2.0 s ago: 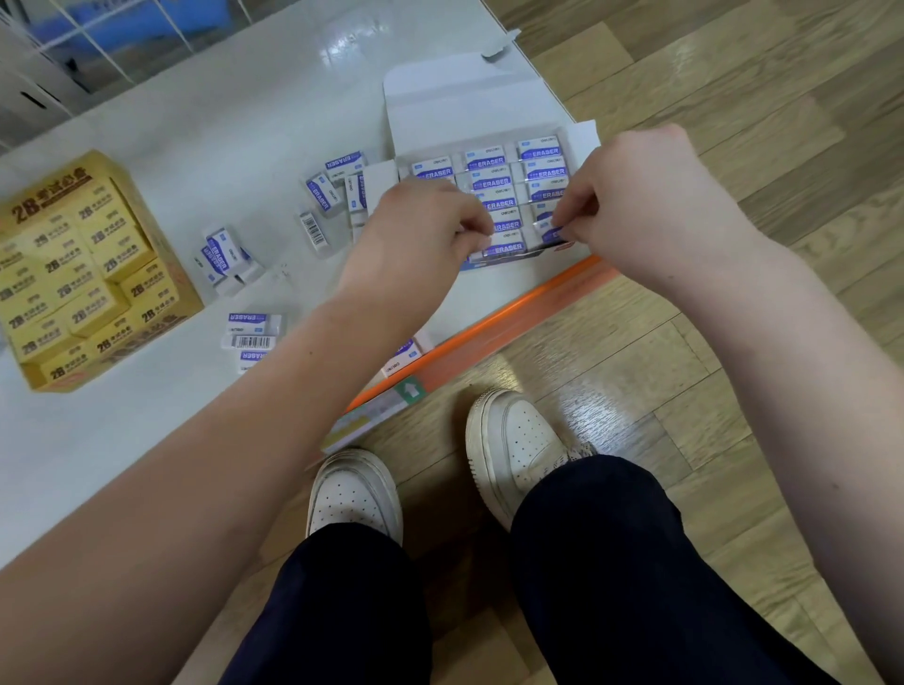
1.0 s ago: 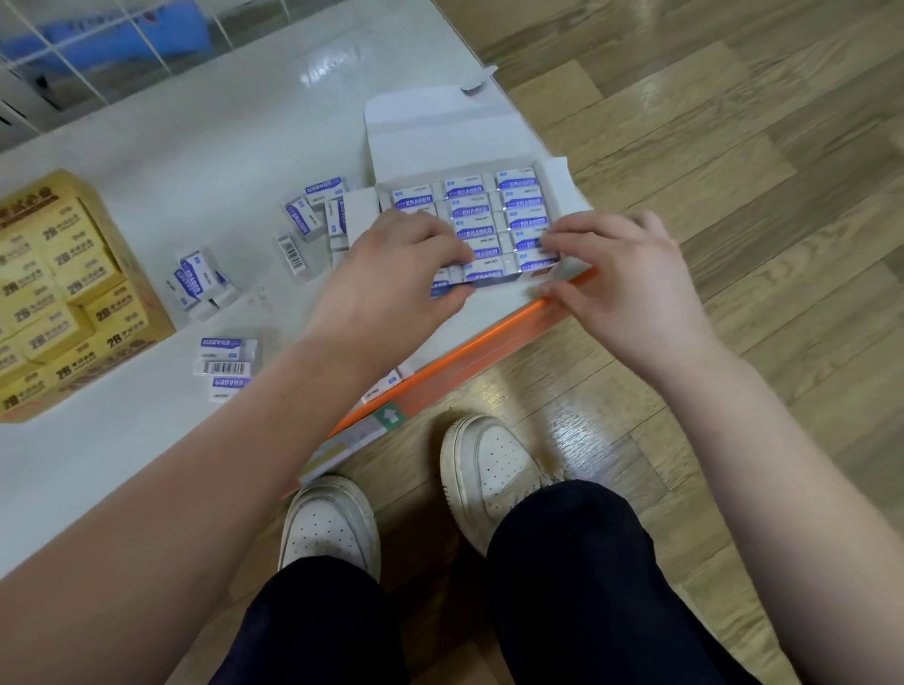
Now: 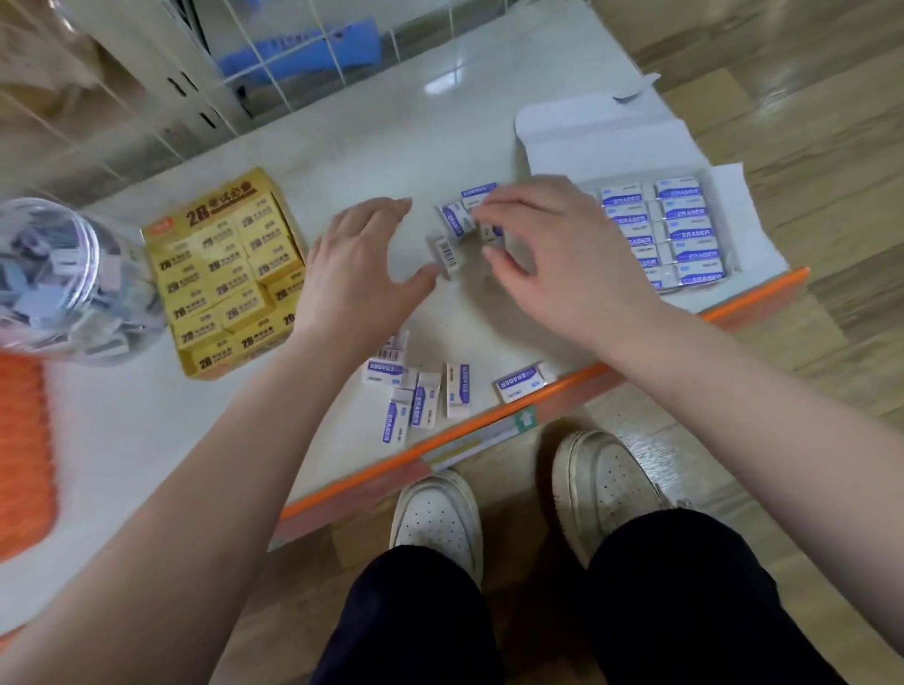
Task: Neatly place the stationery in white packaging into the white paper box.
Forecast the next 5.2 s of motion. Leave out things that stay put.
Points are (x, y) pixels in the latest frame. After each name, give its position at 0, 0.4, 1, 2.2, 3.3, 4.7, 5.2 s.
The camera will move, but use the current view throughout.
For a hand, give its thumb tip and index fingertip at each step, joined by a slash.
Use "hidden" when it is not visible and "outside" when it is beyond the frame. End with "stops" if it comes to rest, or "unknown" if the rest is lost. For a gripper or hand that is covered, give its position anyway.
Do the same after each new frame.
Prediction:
white eraser with blue label: (455, 219) (448, 228) (475, 302) (441, 323) (593, 224) (561, 211) (544, 207)
white eraser with blue label: (491, 231) (489, 236) hidden (504, 298) (654, 190) (609, 200) (600, 202)
white eraser with blue label: (479, 195) (479, 195) (456, 270) (434, 243) (434, 243) hidden hidden
white eraser with blue label: (446, 254) (440, 256) hidden hidden (420, 295) stops
left hand: (430, 259)/(404, 191) (451, 266)/(437, 205) (452, 282)/(469, 240) (429, 323)/(441, 303) (591, 219)/(591, 189) (554, 207)/(548, 195) (510, 204)/(507, 171)
right hand: (491, 248)/(480, 211) (462, 257)/(477, 179) (464, 318)/(469, 258) (532, 332)/(466, 317) (669, 195)/(644, 166) (637, 217)/(621, 181) (624, 246)/(610, 182)

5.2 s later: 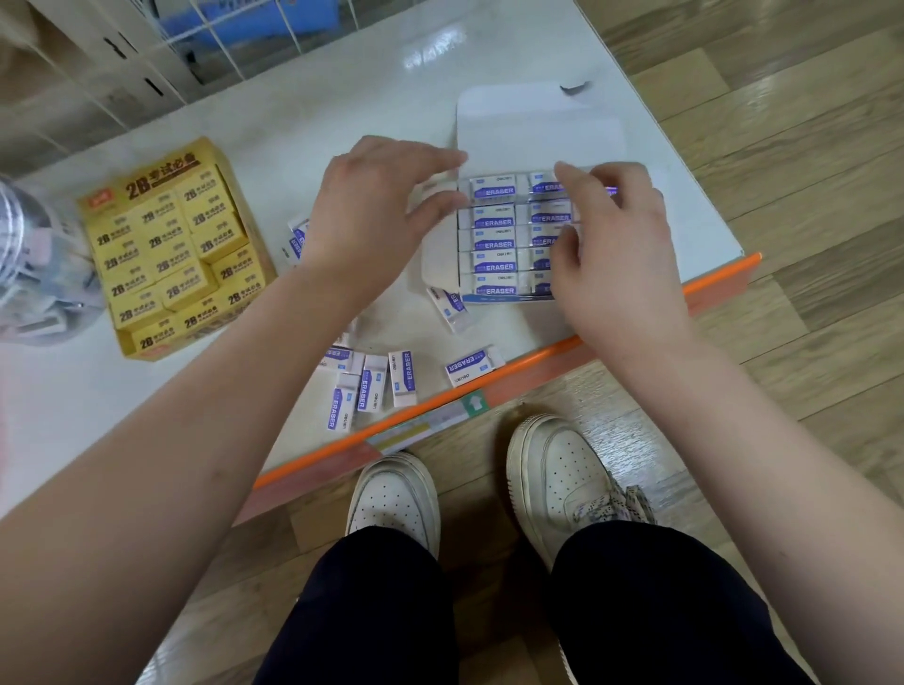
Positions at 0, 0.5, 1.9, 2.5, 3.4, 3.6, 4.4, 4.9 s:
white eraser with blue label: hidden (385, 228) (389, 315) (405, 313) (506, 211) (516, 231) (495, 215) (496, 211)
white eraser with blue label: (452, 306) (448, 304) (433, 346) (431, 340) (619, 187) (615, 185) (609, 187) (603, 182)
left hand: (460, 183)/(459, 149) (397, 241)/(386, 193) (400, 324)/(395, 300) (385, 321)/(408, 282) (500, 220)/(498, 192) (512, 239)/(511, 210) (468, 219)/(474, 206) (467, 216)/(477, 206)
right hand: (576, 229)/(564, 162) (448, 307)/(458, 294) (466, 318)/(451, 317) (426, 345)/(454, 334) (626, 205)/(606, 167) (625, 192)/(598, 166) (625, 191)/(630, 171) (608, 182)/(599, 171)

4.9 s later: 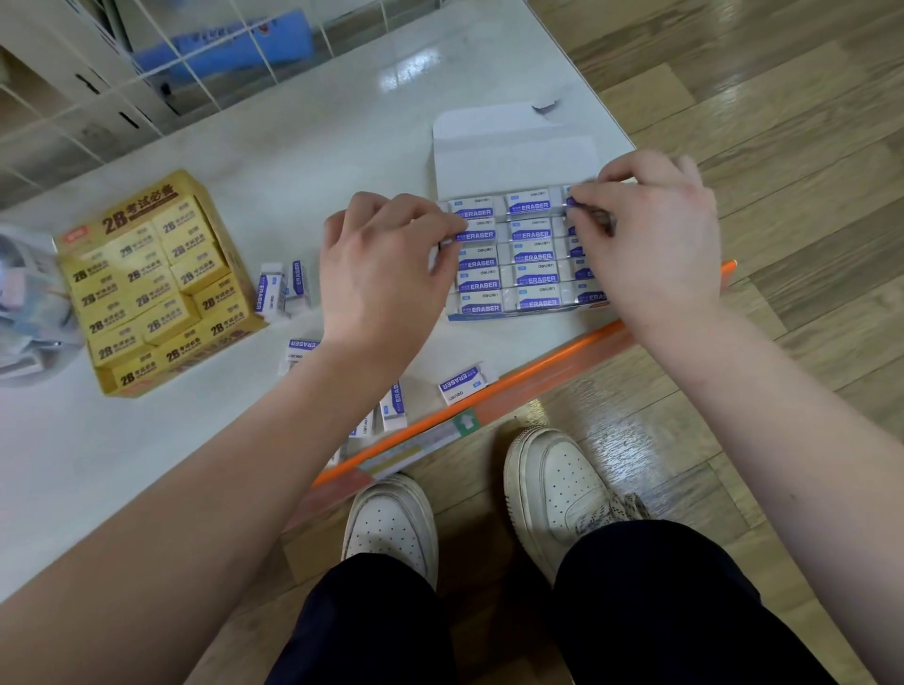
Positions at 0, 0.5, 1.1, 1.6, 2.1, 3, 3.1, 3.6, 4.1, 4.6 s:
white eraser with blue label: (393, 404) (393, 404) (393, 404) (364, 389) (407, 385) (403, 352) (400, 322) (546, 230) (536, 226) (530, 225)
white eraser with blue label: (462, 384) (462, 384) (455, 384) (409, 373) (439, 370) (457, 365) (471, 355) (612, 207) (594, 221) (592, 219)
left hand: (447, 235)/(456, 225) (438, 236)/(447, 217) (370, 417)/(379, 366) (389, 391)/(387, 352) (419, 409)/(416, 363) (390, 363)/(404, 328) (389, 336)/(403, 303) (528, 231)/(546, 203) (519, 233)/(517, 211) (515, 229)/(513, 206)
right hand: (583, 197)/(574, 186) (546, 219)/(526, 199) (433, 373)/(405, 360) (419, 359)/(425, 353) (451, 366)/(409, 348) (470, 375)/(446, 346) (472, 360)/(451, 336) (622, 212)/(597, 190) (620, 220)/(585, 188) (604, 222)/(585, 200)

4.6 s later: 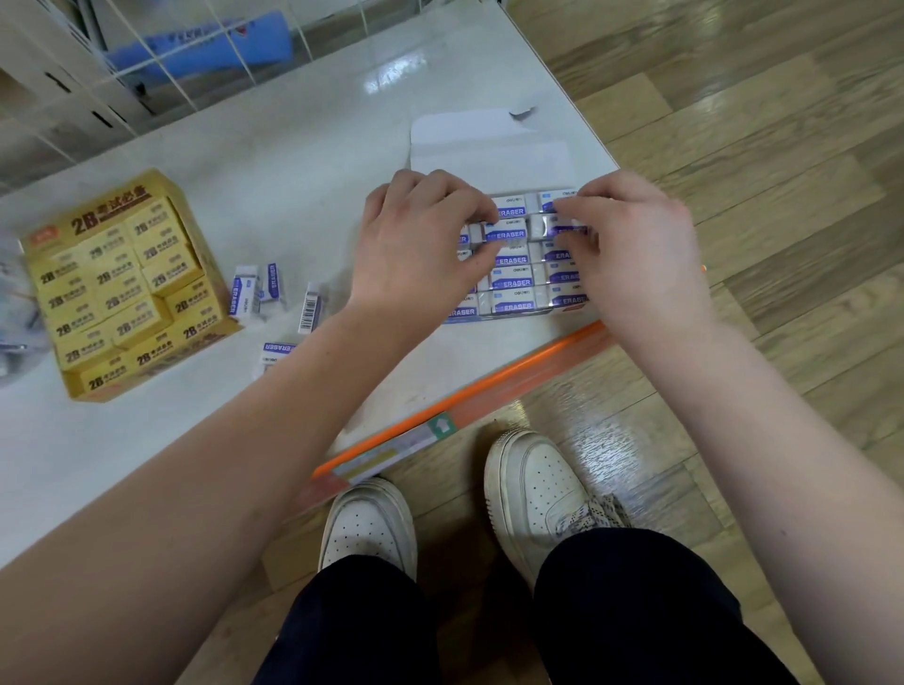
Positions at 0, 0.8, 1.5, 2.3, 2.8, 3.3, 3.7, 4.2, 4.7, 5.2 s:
white eraser with blue label: (243, 294) (243, 294) (242, 304) (274, 308) (292, 319) (393, 232) (450, 259) stops
white eraser with blue label: (311, 311) (311, 311) (311, 311) (332, 312) (354, 349) (491, 249) (521, 250) (508, 250) stops
left hand: (491, 234)/(488, 211) (479, 236)/(462, 194) (238, 271)/(229, 239) (297, 328)/(259, 274) (289, 323)/(298, 298) (393, 238)/(390, 213) (435, 266)/(443, 234) (446, 262)/(439, 236) (442, 262)/(437, 250) (324, 280)/(315, 250)
right hand: (577, 227)/(560, 206) (562, 236)/(544, 211) (414, 267)/(395, 247) (353, 332)/(325, 295) (351, 349)/(338, 329) (499, 261)/(478, 233) (532, 260)/(510, 233) (522, 255)/(508, 246) (518, 254)/(510, 254) (448, 258)/(436, 244)

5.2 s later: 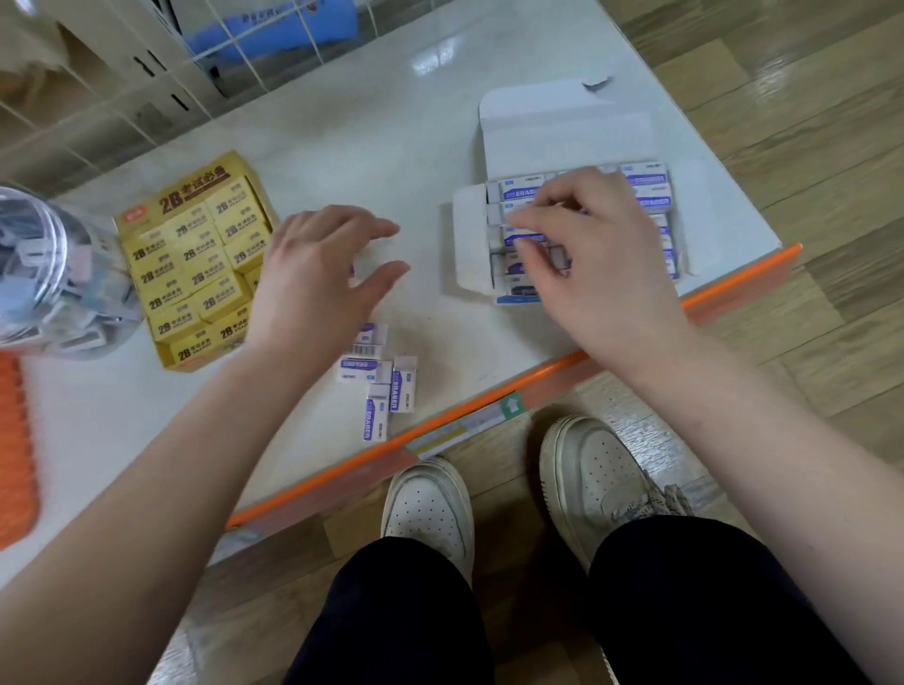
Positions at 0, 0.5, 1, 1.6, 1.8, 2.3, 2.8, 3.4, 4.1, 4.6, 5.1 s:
white eraser with blue label: (326, 273) (324, 275) (359, 268) (389, 281) (392, 274) (415, 285) (496, 221) (545, 267) (534, 257) stops
white eraser with blue label: (364, 350) (360, 349) (416, 306) (428, 335) (433, 336) (443, 342) (596, 211) (654, 220) stops
white eraser with blue label: (346, 260) (346, 260) (346, 260) (398, 275) (382, 271) stops
white eraser with blue label: (370, 333) (370, 333) (414, 289) (450, 304) (450, 304) (450, 304) (450, 304) hidden hidden hidden (438, 305)
left hand: (400, 258)/(391, 228) (342, 285)/(343, 222) (395, 277)/(373, 220) (384, 281)/(430, 251) (421, 268)/(413, 233) (409, 285)/(420, 254) (494, 225)/(498, 200) (541, 271)/(538, 247) (520, 256)/(511, 230) (515, 254)/(505, 230) (349, 262)/(347, 233)
right hand: (528, 235)/(516, 221) (387, 389)/(376, 336) (417, 332)/(416, 319) (442, 340)/(441, 321) (440, 348)/(446, 324) (451, 355)/(445, 330) (601, 220)/(588, 194) (662, 220)/(647, 199) (650, 223)/(646, 215) (584, 228)/(570, 223) (449, 301)/(435, 296)

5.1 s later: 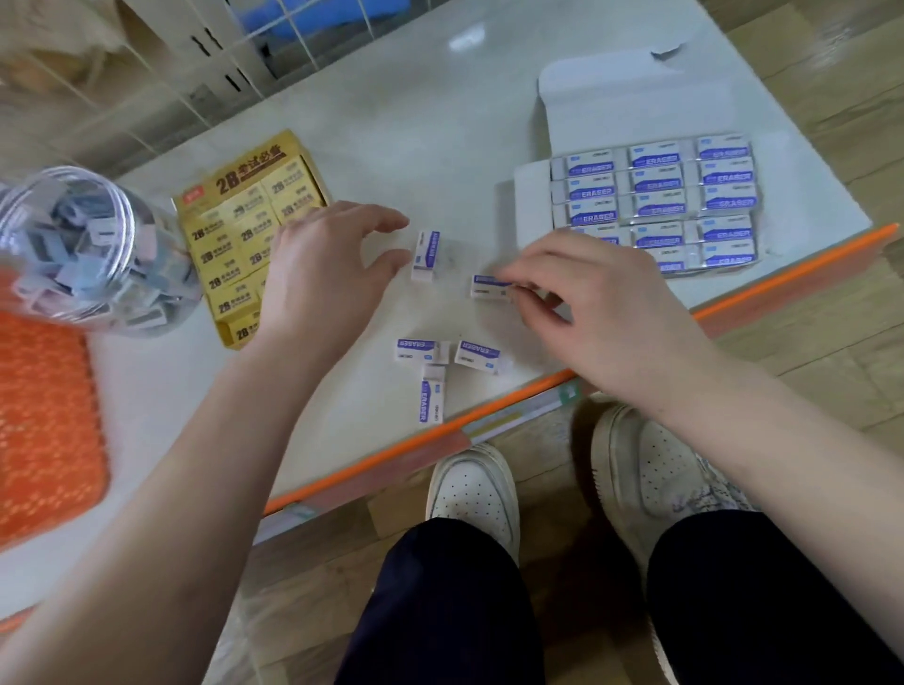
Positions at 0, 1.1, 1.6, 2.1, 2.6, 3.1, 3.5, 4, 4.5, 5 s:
white eraser with blue label: (425, 251) (451, 264) (571, 202) (699, 234) (687, 227) (675, 230) (663, 229) stops
white eraser with blue label: (492, 287) (514, 329) (670, 206) (739, 216) (730, 223) (724, 226) (734, 224) stops
white eraser with blue label: (417, 350) (417, 350) (417, 350) (417, 350) (417, 350) (417, 350) (417, 350) (424, 349) (438, 307) (448, 320)
white eraser with blue label: (479, 356) (479, 356) (479, 356) (479, 356) (479, 356) (479, 356) (479, 356) (488, 343) (494, 326) (513, 324)
left hand: (405, 241)/(402, 212) (444, 267)/(447, 222) (540, 214)/(558, 182) (657, 239)/(676, 214) (646, 239)/(654, 223) (628, 239)/(641, 231) (456, 314)/(484, 292) (450, 354)/(433, 310) (416, 319)/(441, 298) (462, 323)/(465, 317)
right hand: (513, 281)/(496, 276) (536, 347)/(519, 323) (689, 212)/(679, 183) (763, 222)/(749, 193) (738, 223)/(728, 194) (710, 217)/(721, 212) (534, 313)/(519, 298) (462, 345)/(456, 305) (506, 324)/(478, 300) (477, 331)/(497, 297)

